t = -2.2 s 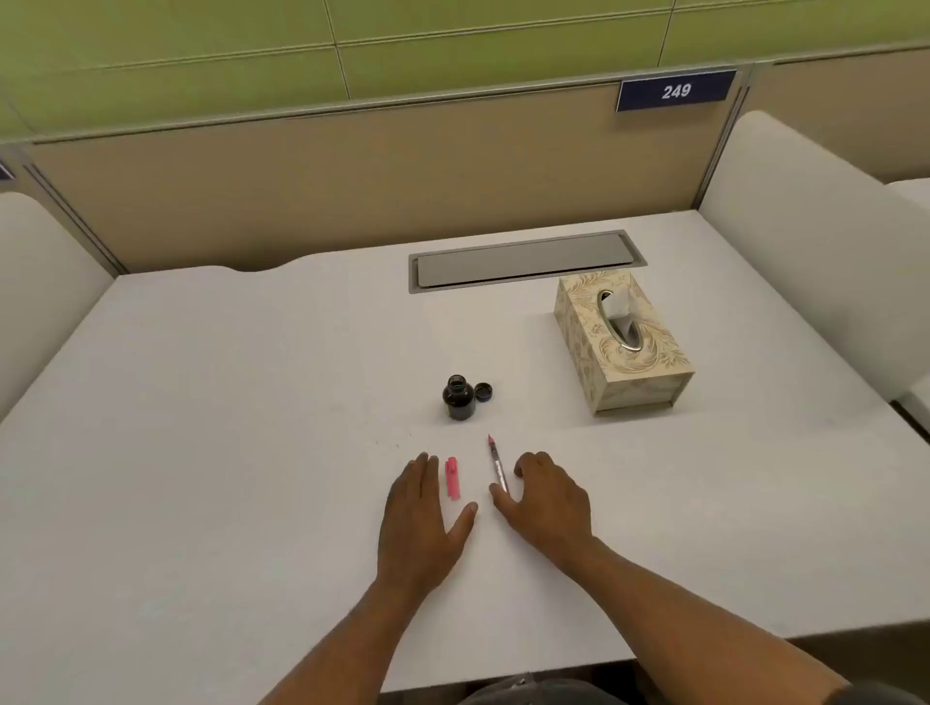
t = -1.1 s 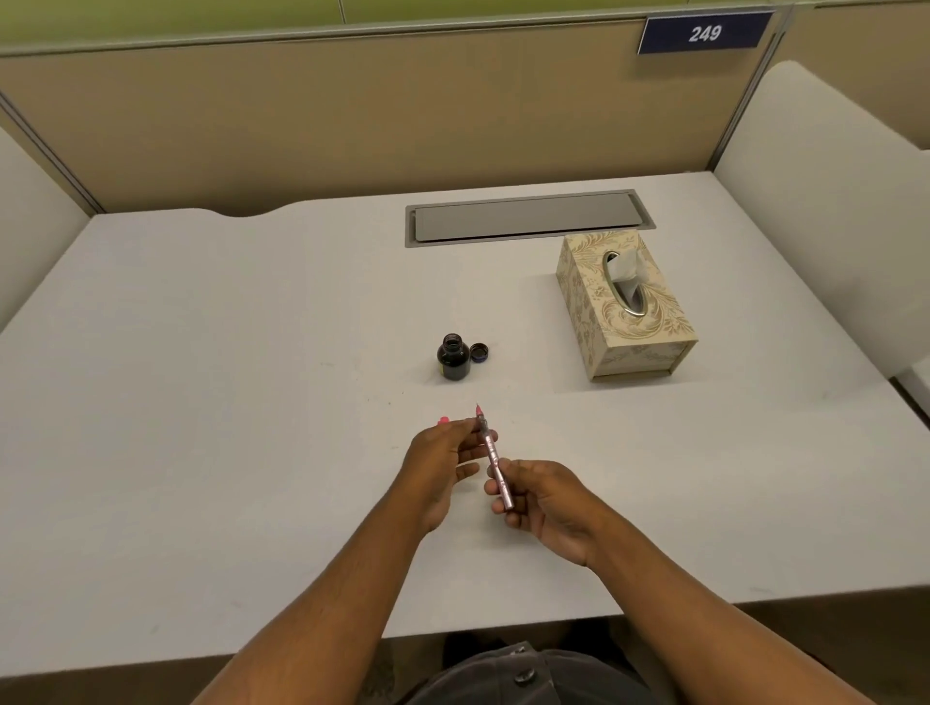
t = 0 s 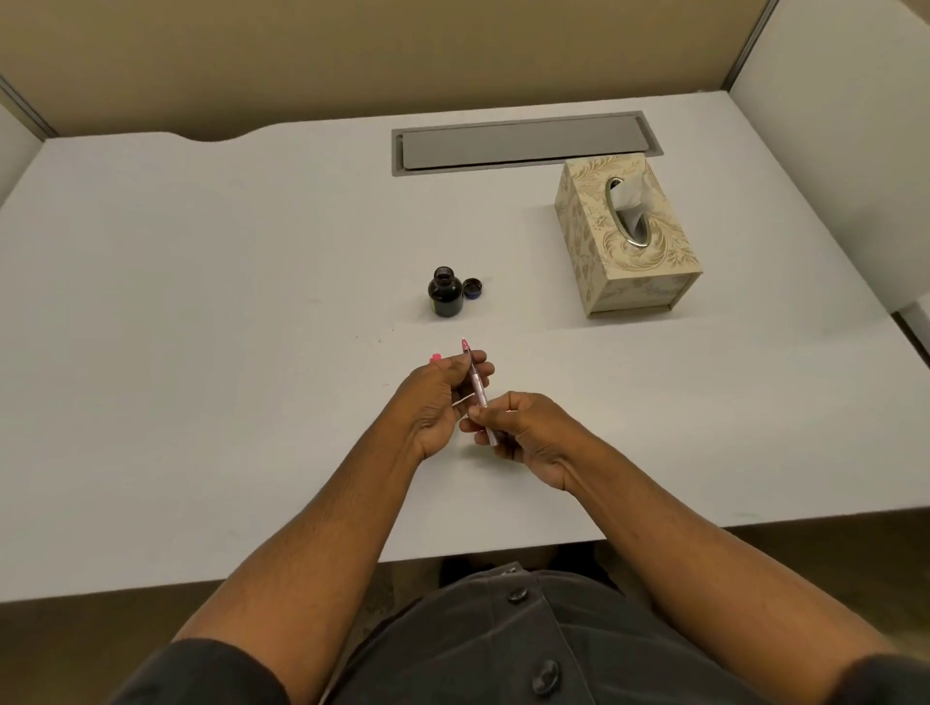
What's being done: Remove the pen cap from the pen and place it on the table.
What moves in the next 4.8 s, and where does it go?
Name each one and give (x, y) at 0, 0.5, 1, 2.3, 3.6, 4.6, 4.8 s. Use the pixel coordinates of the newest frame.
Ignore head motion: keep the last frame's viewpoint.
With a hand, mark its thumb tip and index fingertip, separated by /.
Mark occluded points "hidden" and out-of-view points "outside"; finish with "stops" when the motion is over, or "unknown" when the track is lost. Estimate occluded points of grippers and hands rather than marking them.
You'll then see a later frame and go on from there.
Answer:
fountain pen with red converter: (475, 375) (471, 375) (474, 377) (479, 372) (481, 372) (455, 349) (455, 354)
silvery pink pen barrel: (488, 423) (482, 421) (482, 425) (489, 420) (491, 427) (491, 456) (515, 424)
left hand: (467, 360)/(486, 359) (464, 358)/(481, 357) (468, 359)/(486, 358) (474, 353)/(493, 353) (474, 353)/(492, 353) (449, 324)/(465, 322) (449, 327)/(464, 326)
right hand: (468, 409)/(476, 417) (479, 407)/(467, 425) (486, 406)/(464, 421) (488, 393)/(466, 407) (485, 396)/(472, 407) (481, 427)/(477, 443) (508, 402)/(513, 422)

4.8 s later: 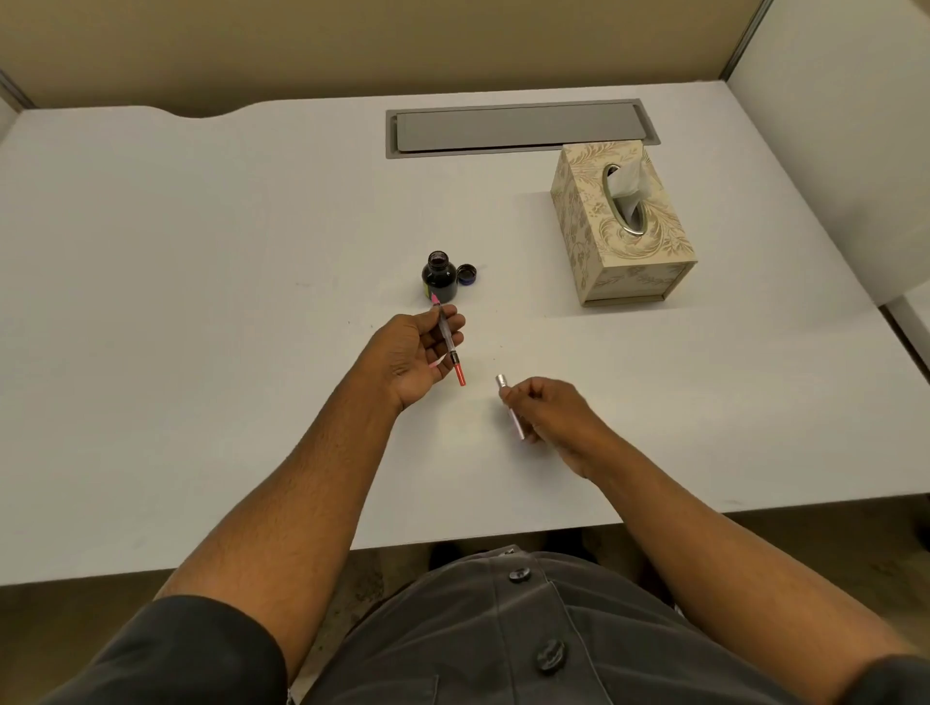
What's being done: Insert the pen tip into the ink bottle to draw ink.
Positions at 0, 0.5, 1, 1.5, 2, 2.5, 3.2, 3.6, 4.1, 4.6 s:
fountain pen with red converter: (449, 340) (455, 359) (458, 362) (464, 367) (458, 366) (460, 365) (467, 365) (470, 369) stops
silvery pink pen barrel: (511, 407) (517, 336) (507, 351) (507, 351) (507, 351) (507, 351) hidden hidden hidden hidden
left hand: (443, 313)/(458, 312) (449, 335)/(466, 333) (452, 336)/(468, 335) (456, 341)/(475, 341) (451, 340)/(470, 339) (453, 338)/(472, 338) (460, 339)/(479, 339) stops
right hand: (502, 389)/(506, 409) (508, 341)/(527, 345) (508, 353)/(542, 340) (478, 406)/(459, 423) (473, 407)/(456, 421) (464, 412)/(459, 422) (476, 411)/(459, 422) (470, 417)/(467, 427) (476, 413)/(460, 423) (469, 414)/(469, 427)

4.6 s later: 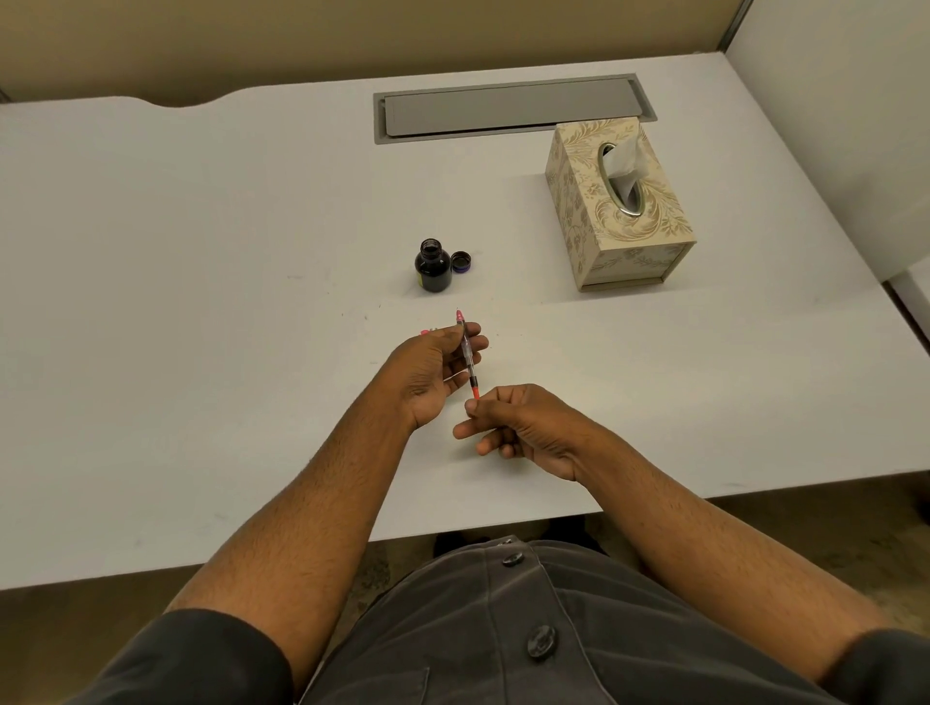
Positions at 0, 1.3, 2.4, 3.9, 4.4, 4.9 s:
fountain pen with red converter: (469, 359) (466, 356) (465, 358) (455, 355) (461, 326) (449, 207)
left hand: (461, 331)/(480, 331) (458, 329)/(477, 329) (458, 330)/(477, 329) (445, 326)/(464, 327) (438, 327)/(447, 325) (451, 241)/(447, 233)
right hand: (466, 405)/(466, 418) (470, 405)/(460, 416) (479, 400)/(457, 412) (462, 389)/(452, 392) (501, 329)/(493, 335) (453, 165)/(451, 177)

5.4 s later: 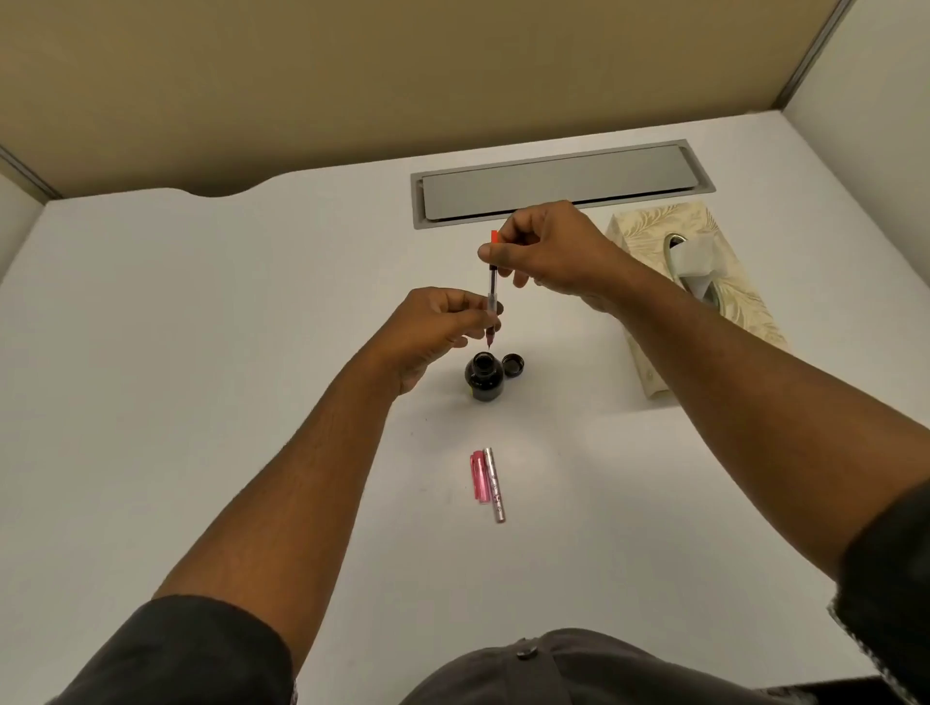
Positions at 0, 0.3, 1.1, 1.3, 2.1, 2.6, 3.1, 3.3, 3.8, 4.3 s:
fountain pen with red converter: (493, 289) (485, 300) (483, 336) (483, 340) stops
left hand: (495, 313)/(500, 312) (485, 321)/(494, 312) (484, 348)/(487, 340) stops
right hand: (480, 248)/(495, 259) (466, 266)/(482, 270) (467, 314)/(486, 316) (469, 319)/(487, 320) (465, 298)/(498, 311) (467, 295)/(494, 300) (455, 300)/(493, 303) (470, 307)/(488, 302) (470, 313)/(490, 300) (463, 310)/(488, 305)

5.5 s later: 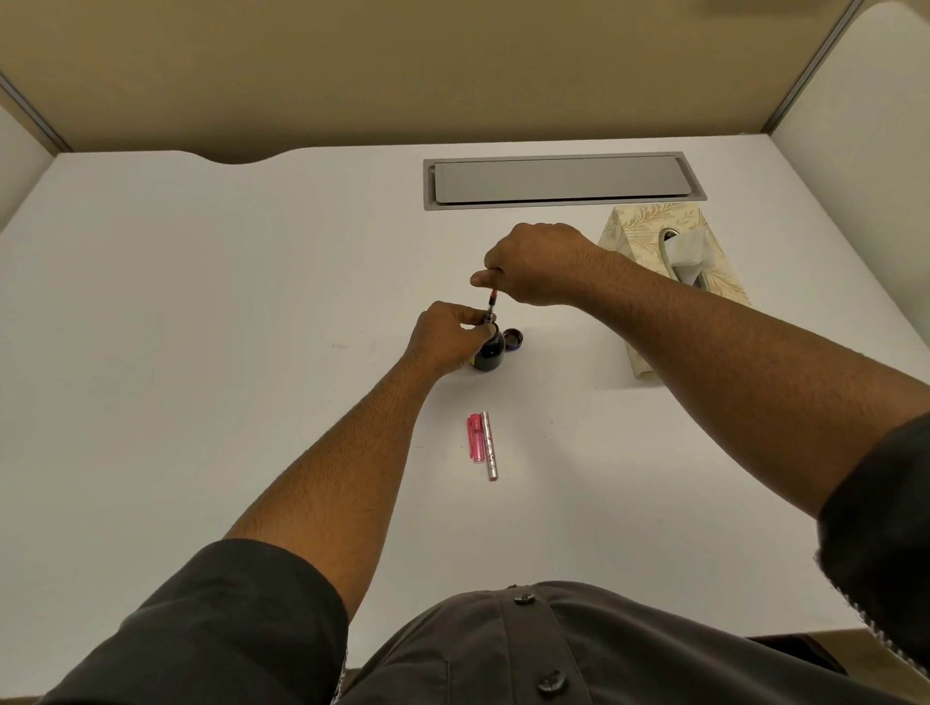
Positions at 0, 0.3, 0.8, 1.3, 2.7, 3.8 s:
right hand: (473, 271)/(504, 273) (503, 277)/(496, 272) (475, 282)/(496, 270) (486, 278)/(499, 272) (486, 280)/(493, 272) (493, 290)/(489, 291)

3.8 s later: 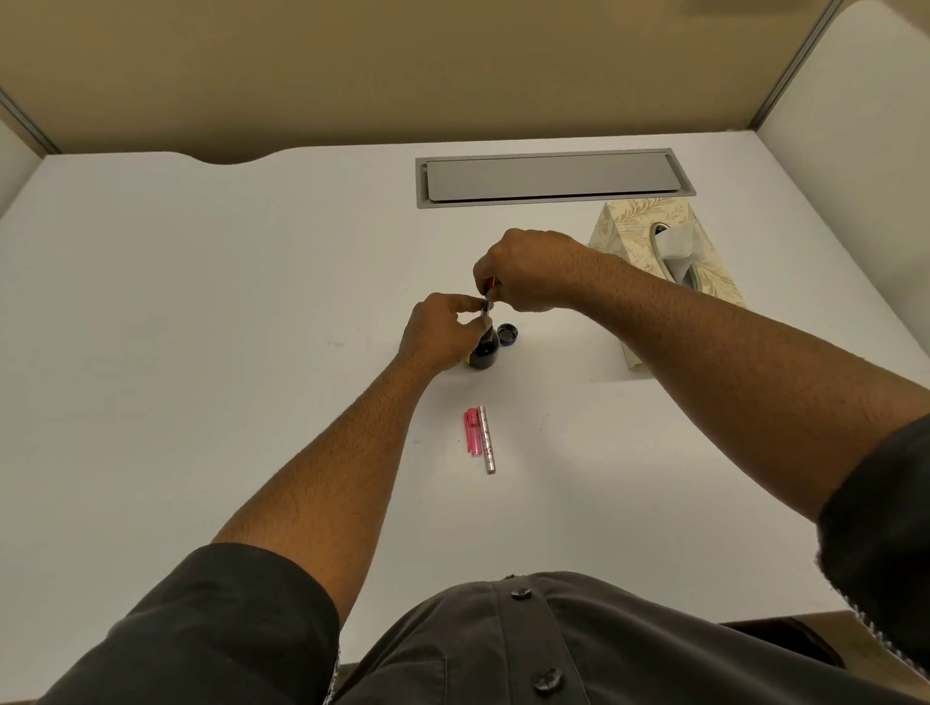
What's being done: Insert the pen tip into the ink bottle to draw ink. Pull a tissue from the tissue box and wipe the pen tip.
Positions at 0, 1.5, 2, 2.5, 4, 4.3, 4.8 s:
fountain pen with red converter: (487, 305) (525, 400) (545, 404) (557, 380) (559, 368) stops
left hand: (489, 314)/(483, 301) (527, 387)/(529, 395) (549, 388)/(551, 392) (560, 363)/(561, 364) (559, 351)/(558, 348) stops
right hand: (488, 285)/(483, 286) (530, 427)/(525, 419) (563, 433)/(547, 436) (665, 313)/(658, 320) (688, 271)/(674, 232) (699, 256)/(681, 227) (675, 230)/(674, 221)

